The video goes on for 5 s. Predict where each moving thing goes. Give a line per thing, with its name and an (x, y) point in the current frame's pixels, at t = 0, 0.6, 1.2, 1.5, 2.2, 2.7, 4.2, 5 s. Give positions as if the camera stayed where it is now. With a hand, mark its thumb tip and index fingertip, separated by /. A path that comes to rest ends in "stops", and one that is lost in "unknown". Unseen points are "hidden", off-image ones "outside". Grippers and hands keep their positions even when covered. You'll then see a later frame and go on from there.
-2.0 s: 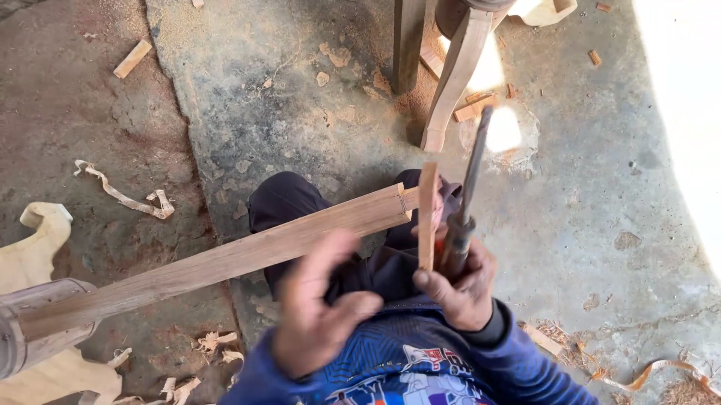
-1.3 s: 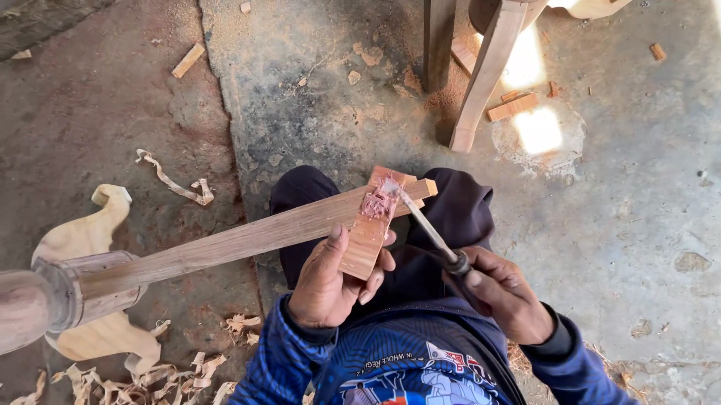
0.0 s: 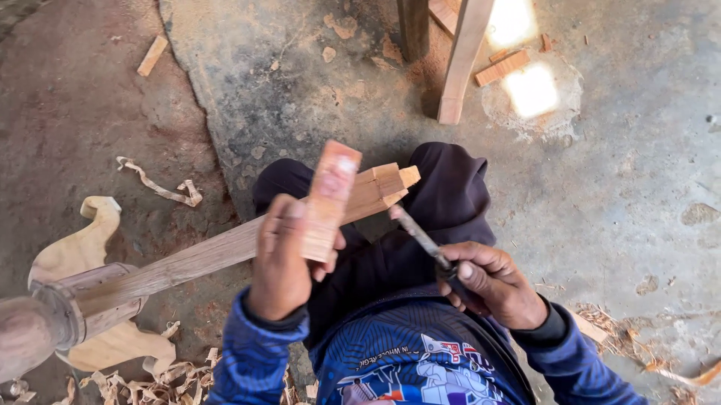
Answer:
small wooden block with pink putty: (329, 201) (306, 147) (293, 143) (295, 145) (298, 145) (295, 145) (325, 211) (354, 251)
narrow chisel with dark handle: (444, 262) (433, 234) (447, 236) (433, 251) (439, 234) (445, 239) (446, 246) (433, 253)
left hand: (299, 207)/(320, 220) (301, 169)/(304, 168) (289, 166)/(289, 164) (291, 168)/(291, 165) (297, 170)/(297, 166) (297, 170)/(292, 167) (310, 244)/(316, 229) (317, 252)/(342, 265)
right hand: (459, 270)/(436, 258) (439, 242)/(425, 227) (446, 248)/(436, 230) (438, 259)/(420, 244) (442, 248)/(436, 227) (448, 251)/(440, 233) (454, 257)/(433, 239) (443, 263)/(429, 245)

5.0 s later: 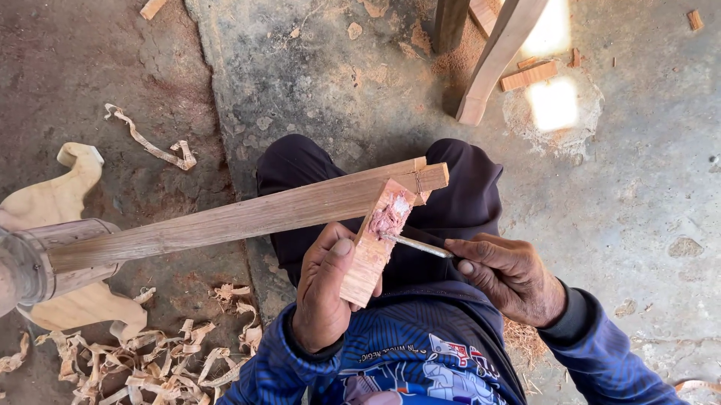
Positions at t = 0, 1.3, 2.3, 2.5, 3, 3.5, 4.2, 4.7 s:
small wooden block with pink putty: (377, 243) (291, 155) (291, 156) (291, 156) (290, 152) (288, 155) (290, 155) (286, 159)
narrow chisel with dark handle: (454, 255) (457, 232) (443, 247) (441, 247) (439, 240) (421, 235) (429, 244) (450, 258)
left hand: (340, 240)/(362, 256) (282, 182)/(285, 171) (285, 185)/(285, 172) (288, 185)/(286, 173) (285, 183)/(283, 171) stops
right hand: (463, 267)/(450, 246) (454, 238)/(450, 223) (446, 255)/(431, 240) (445, 255)/(428, 240) (444, 248)/(430, 237) (419, 243)/(413, 231) (427, 252)/(419, 241) (457, 263)/(439, 257)

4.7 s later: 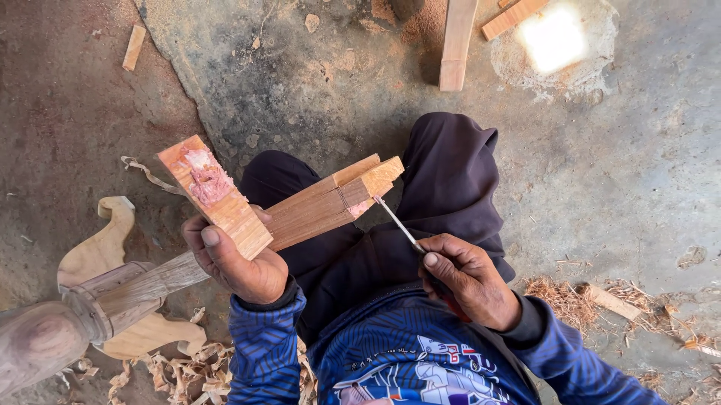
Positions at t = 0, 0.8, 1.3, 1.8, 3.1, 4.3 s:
small wooden block with pink putty: (215, 198) (216, 197) (216, 196) (213, 199) (297, 267) (240, 179)
narrow chisel with dark handle: (424, 252) (443, 242) (444, 242) (441, 250) (386, 244) (410, 234)
left hand: (210, 229)/(217, 209) (210, 231)/(220, 210) (211, 234)/(222, 213) (208, 237)/(217, 211) (251, 283)/(289, 267) (233, 220)/(244, 190)
right hand: (430, 257)/(414, 252) (456, 244)/(438, 248) (452, 245)/(430, 240) (446, 243)/(425, 239) (385, 249)/(382, 237) (411, 233)/(402, 237)

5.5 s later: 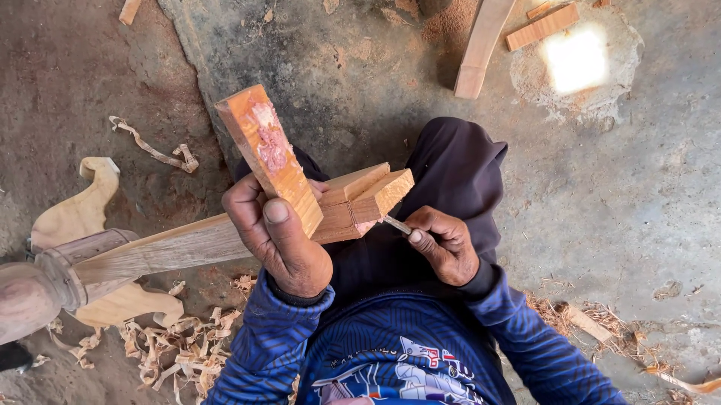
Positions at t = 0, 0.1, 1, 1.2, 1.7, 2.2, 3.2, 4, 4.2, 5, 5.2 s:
small wooden block with pink putty: (270, 161) (274, 158) (271, 152) (267, 153) (272, 152) (275, 154) (280, 156) stops
narrow chisel with dark handle: (417, 234) (418, 230) (442, 214) (432, 236) (419, 231) (438, 225) (422, 258) (417, 256) (413, 263) (419, 282) (441, 242)
left hand: (273, 209)/(269, 176) (279, 205)/(275, 176) (276, 198)/(274, 170) (275, 203)/(271, 172) (279, 198)/(279, 174) (284, 194)/(277, 169) (287, 202)/(285, 176) (290, 199)/(286, 172) (295, 197)/(288, 171) (288, 200)/(284, 174) (289, 203)/(287, 175)
right hand: (411, 233)/(406, 235) (412, 230)/(408, 233) (434, 219)/(435, 221) (426, 238)/(426, 238) (414, 231)/(413, 232) (436, 227)/(435, 231) (426, 246)/(412, 269) (418, 261)/(408, 269) (416, 267)/(413, 281) (420, 284)/(424, 293) (437, 249)/(431, 261)

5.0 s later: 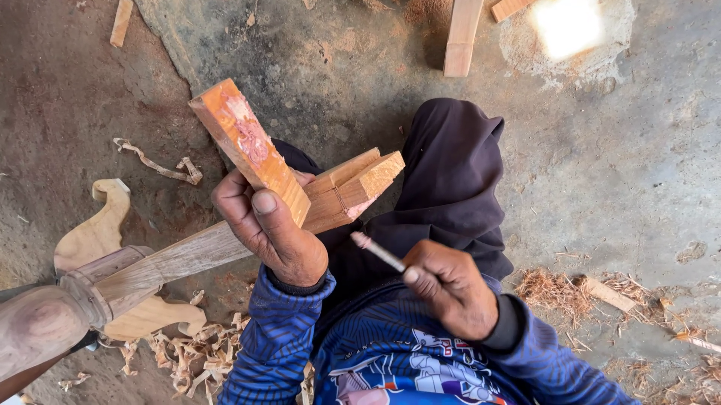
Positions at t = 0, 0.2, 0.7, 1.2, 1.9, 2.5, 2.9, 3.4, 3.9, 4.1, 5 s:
small wooden block with pink putty: (250, 153) (253, 156) (246, 155) (245, 161) (241, 162) (246, 156) (241, 164) (243, 175) (248, 175) (248, 174) (237, 185)
narrow chisel with dark handle: (408, 270) (429, 230) (385, 247) (349, 260) (392, 254) (362, 250) (409, 263) (414, 248) (395, 255) (391, 264) (374, 317)
left hand: (261, 197)/(260, 174) (263, 200)/(263, 175) (252, 199)/(257, 174) (250, 200)/(254, 174) (247, 206)/(252, 177) (251, 197)/(254, 171) (248, 209)/(250, 177) (247, 218)/(249, 186) (254, 219)/(253, 189) (256, 218)/(255, 190) (235, 229)/(244, 191)
right hand: (408, 272)/(414, 281) (425, 237)/(421, 250) (390, 242)/(375, 256) (358, 246)/(344, 260) (408, 231)/(382, 253) (380, 223)/(351, 253) (412, 244)/(397, 261) (415, 252)/(411, 244) (391, 272)/(396, 263) (385, 284)/(394, 282) (375, 329)/(371, 306)

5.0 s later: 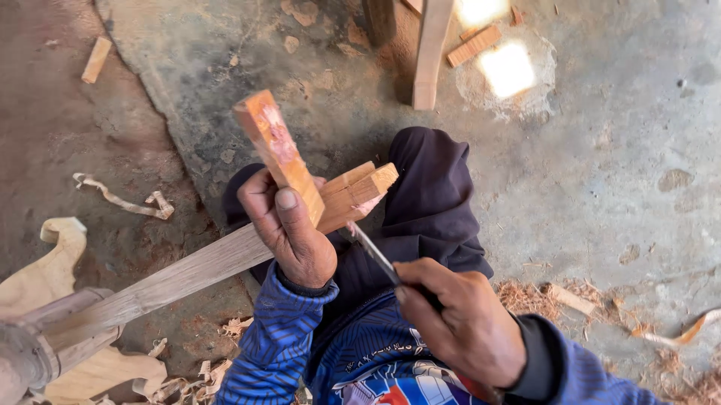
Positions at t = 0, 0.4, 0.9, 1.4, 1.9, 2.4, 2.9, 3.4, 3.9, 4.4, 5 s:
small wooden block with pink putty: (281, 159) (326, 223) (331, 237) (290, 213) (234, 214) (216, 225) (216, 219) (209, 222) (215, 221) stops
narrow chisel with dark handle: (403, 285) (421, 191) (393, 203) (407, 210) (416, 158) (373, 175) (369, 184) (369, 181) stops
left hand: (282, 195)/(280, 170) (287, 247)/(317, 222) (297, 247)/(328, 237) (254, 238)/(290, 224) (276, 240)/(247, 217) (261, 236)/(219, 226) (262, 230)/(225, 221) (255, 238)/(206, 226) (261, 236)/(216, 222) (259, 234)/(211, 224) (260, 232)/(216, 218)
right hand: (406, 295)/(399, 276) (416, 200)/(417, 182) (389, 214)/(389, 199) (417, 215)/(414, 219) (410, 154)/(399, 171) (377, 178)/(371, 178) (376, 193)/(368, 188) (372, 182)/(371, 177) (374, 189)/(363, 180) (370, 188)/(368, 177) (375, 187)/(369, 179)

